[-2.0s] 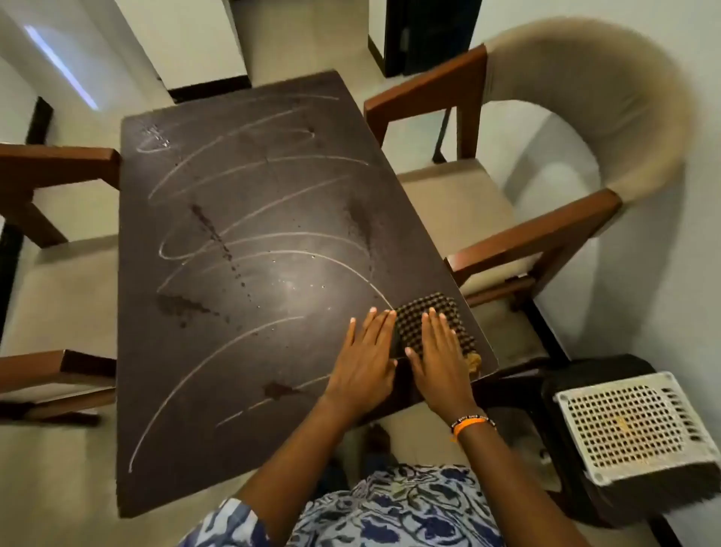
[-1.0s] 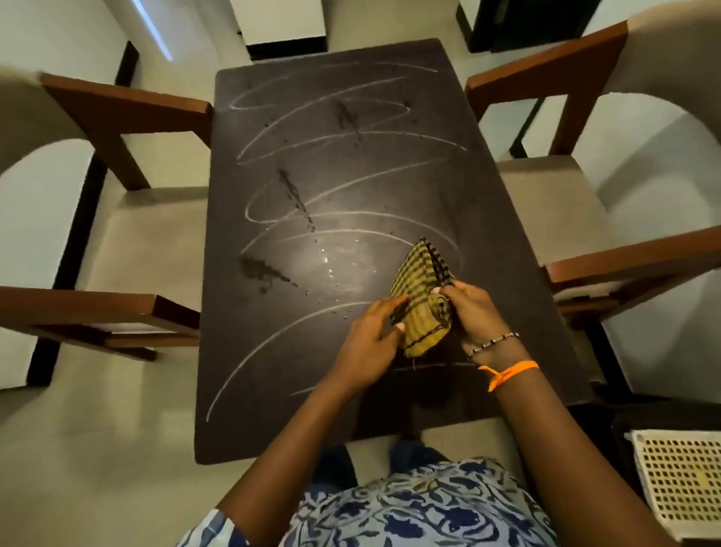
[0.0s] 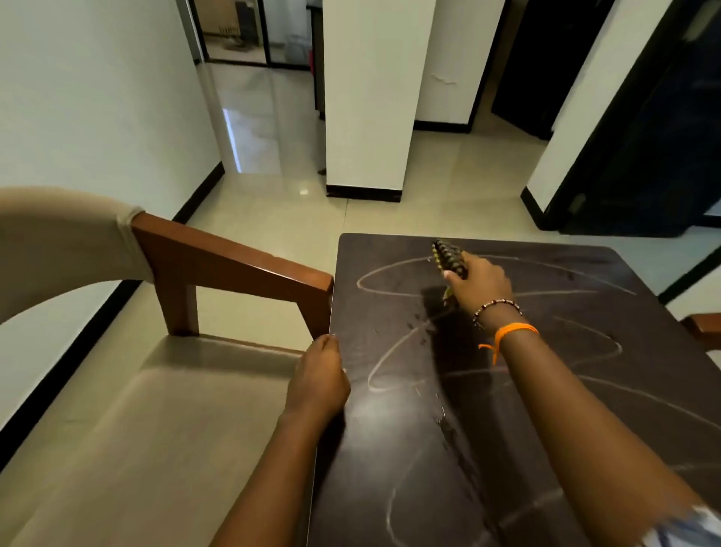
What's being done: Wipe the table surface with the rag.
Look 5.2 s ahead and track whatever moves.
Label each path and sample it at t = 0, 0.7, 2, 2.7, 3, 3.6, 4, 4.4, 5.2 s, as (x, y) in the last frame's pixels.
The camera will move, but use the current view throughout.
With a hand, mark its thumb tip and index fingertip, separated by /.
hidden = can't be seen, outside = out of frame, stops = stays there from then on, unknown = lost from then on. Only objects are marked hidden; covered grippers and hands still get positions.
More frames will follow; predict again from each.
yellow and black checked rag: (449, 264) (381, 271) (360, 253) (361, 285) (442, 284) (378, 296) (610, 308) (537, 280) (516, 252)
left hand: (346, 362)/(346, 339) (357, 339)/(336, 322) (356, 336)/(337, 325) (360, 334)/(337, 323) (365, 369)/(338, 319) (377, 357)/(364, 315) (523, 368)/(489, 316) (516, 368)/(488, 320) (509, 356)/(482, 315)
right hand: (448, 270)/(460, 255) (368, 291)/(361, 264) (346, 265)/(344, 244) (345, 305)/(341, 278) (439, 302)/(432, 274) (373, 317)/(363, 291) (605, 323)/(599, 294) (520, 294)/(515, 270) (500, 261)/(498, 241)

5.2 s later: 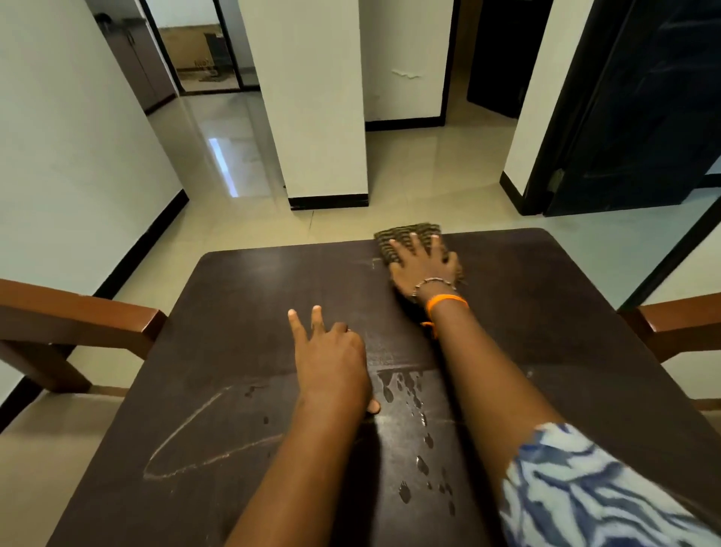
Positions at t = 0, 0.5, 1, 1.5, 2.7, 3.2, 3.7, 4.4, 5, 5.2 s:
yellow and black checked rag: (412, 248) (476, 232) (367, 254) (551, 239) (407, 311) (433, 307) (236, 310) (250, 254) (178, 369) (322, 348)
left hand: (378, 395)/(351, 339) (380, 399)/(352, 333) (377, 397)/(354, 335) (380, 398)/(356, 327) (375, 397)/(353, 323) (325, 402)/(280, 337) (128, 423)/(135, 398) (152, 418)/(157, 369) (111, 471)/(98, 413) outside/(112, 436)
right hand: (393, 262)/(394, 237) (471, 243)/(465, 223) (352, 273)/(345, 250) (530, 247)/(537, 227) (398, 342)/(388, 303) (407, 330)/(415, 289) (225, 341)/(227, 302) (228, 270)/(239, 246) (173, 411)/(165, 365) (304, 384)/(313, 340)

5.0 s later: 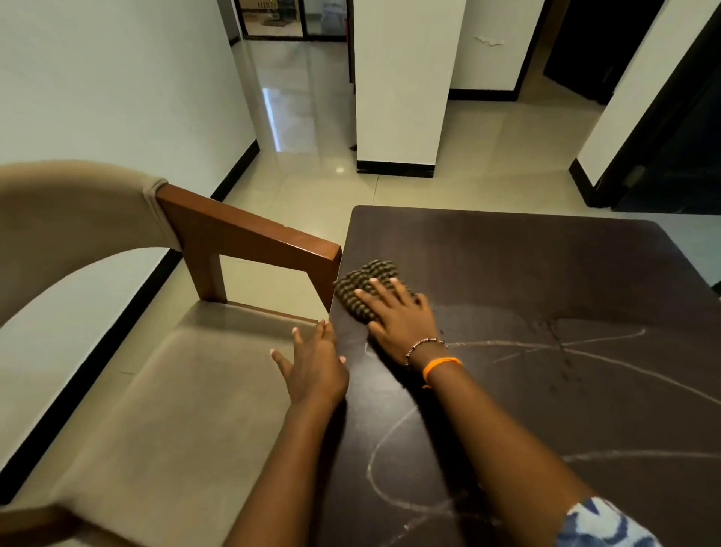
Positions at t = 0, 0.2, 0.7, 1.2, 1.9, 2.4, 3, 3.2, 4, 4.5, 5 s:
yellow and black checked rag: (371, 290) (478, 290) (358, 298) (487, 311) (426, 326) (396, 342) (701, 386) (686, 383) outside (578, 299) (652, 338)
left hand: (345, 347)/(327, 310) (366, 395)/(337, 326) (361, 396)/(335, 327) (361, 392)/(321, 328) (359, 435)/(319, 343) (357, 432)/(313, 351) (515, 463)/(492, 376) (513, 460)/(493, 374) (578, 461)/(552, 371) stops
right hand: (369, 318)/(359, 286) (463, 314)/(467, 284) (335, 317)/(335, 287) (461, 317)/(471, 288) (414, 352)/(407, 315) (370, 363)/(374, 322) (673, 400)/(679, 363) (642, 384)/(660, 351) (698, 355)/(716, 326) (563, 317)/(552, 285) (622, 352)/(628, 315)

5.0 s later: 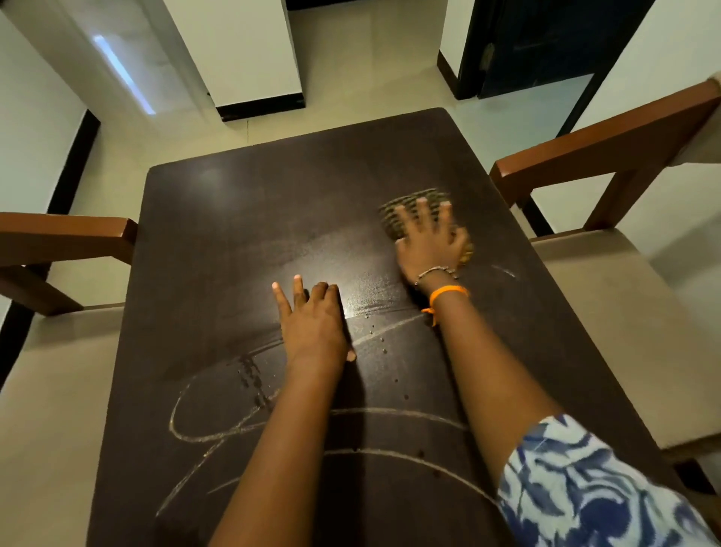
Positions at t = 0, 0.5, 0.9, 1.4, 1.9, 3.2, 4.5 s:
yellow and black checked rag: (421, 220) (468, 230) (422, 260) (528, 267) (296, 327) (352, 300) (156, 390)
left hand: (354, 345)/(332, 273) (362, 348)/(325, 271) (359, 385)/(321, 305) (358, 386)/(319, 310) (262, 379)/(226, 329) (85, 483)/(98, 465) (79, 505)/(88, 472)
right hand: (401, 240)/(402, 205) (456, 252)/(452, 218) (400, 285)/(401, 244) (509, 285)/(514, 249) (277, 367)/(271, 321) (330, 321)/(337, 280) (134, 430)/(133, 374)

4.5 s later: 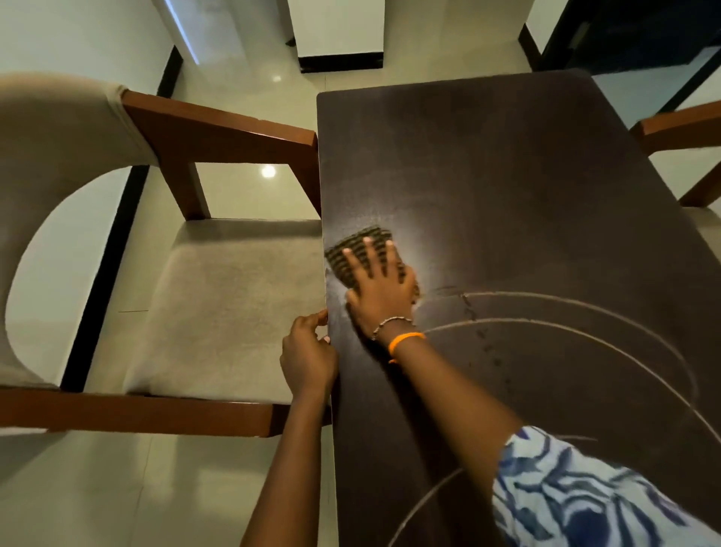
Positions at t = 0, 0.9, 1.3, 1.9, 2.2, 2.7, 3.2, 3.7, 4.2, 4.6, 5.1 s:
yellow and black checked rag: (367, 262) (364, 304) (488, 291) (381, 345) (648, 309) (496, 305) (711, 268) (568, 240) (613, 270) (646, 293) (661, 332)
left hand: (329, 328)/(327, 310) (314, 380)/(316, 344) (324, 390)/(320, 348) (353, 390)/(332, 342) (465, 382)/(449, 333) (508, 361)/(486, 320) (566, 363)/(558, 319) (556, 367)/(552, 320) (568, 367)/(562, 322) (587, 366)/(585, 324) (595, 414)/(565, 349)
right hand: (350, 289)/(349, 248) (346, 338)/(346, 292) (474, 321)/(472, 278) (373, 384)/(358, 339) (625, 333)/(636, 291) (488, 341)/(474, 295) (671, 275)/(698, 243) (554, 266)/(547, 231) (590, 297)/(596, 255) (636, 326)/(629, 281) (631, 360)/(640, 314)

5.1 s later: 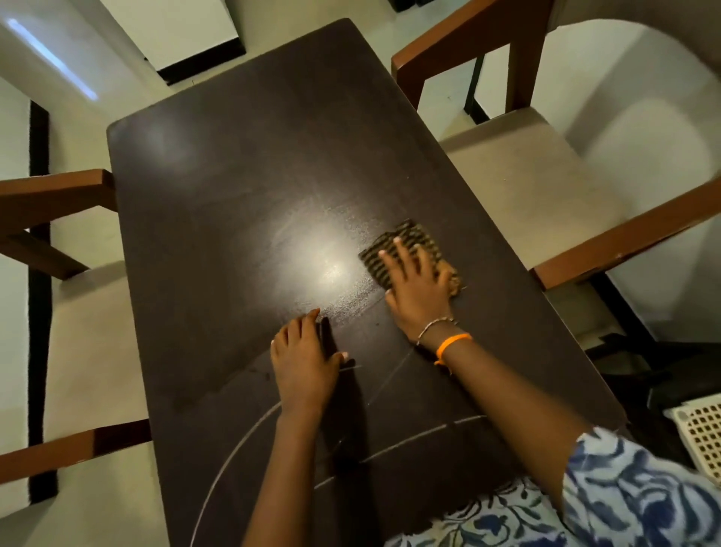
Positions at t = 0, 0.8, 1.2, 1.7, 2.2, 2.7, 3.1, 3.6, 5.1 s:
yellow and black checked rag: (406, 258) (355, 313) (482, 237) (266, 355) (350, 299) (241, 346) (241, 355) (149, 304) (345, 209)
left hand: (344, 349)/(312, 303) (347, 368)/(318, 320) (348, 370)/(319, 319) (229, 425)/(199, 389) (159, 445)/(150, 422) (146, 446)/(140, 417) (143, 449)/(141, 416) (140, 417)/(137, 391) (140, 411)/(138, 372)
right hand: (389, 290)/(387, 248) (350, 355)/(343, 313) (469, 272)/(475, 237) (266, 394)/(248, 356) (330, 328)/(342, 285) (244, 380)/(230, 337) (235, 390)/(226, 345) (160, 325)/(136, 302) (335, 234)/(342, 202)

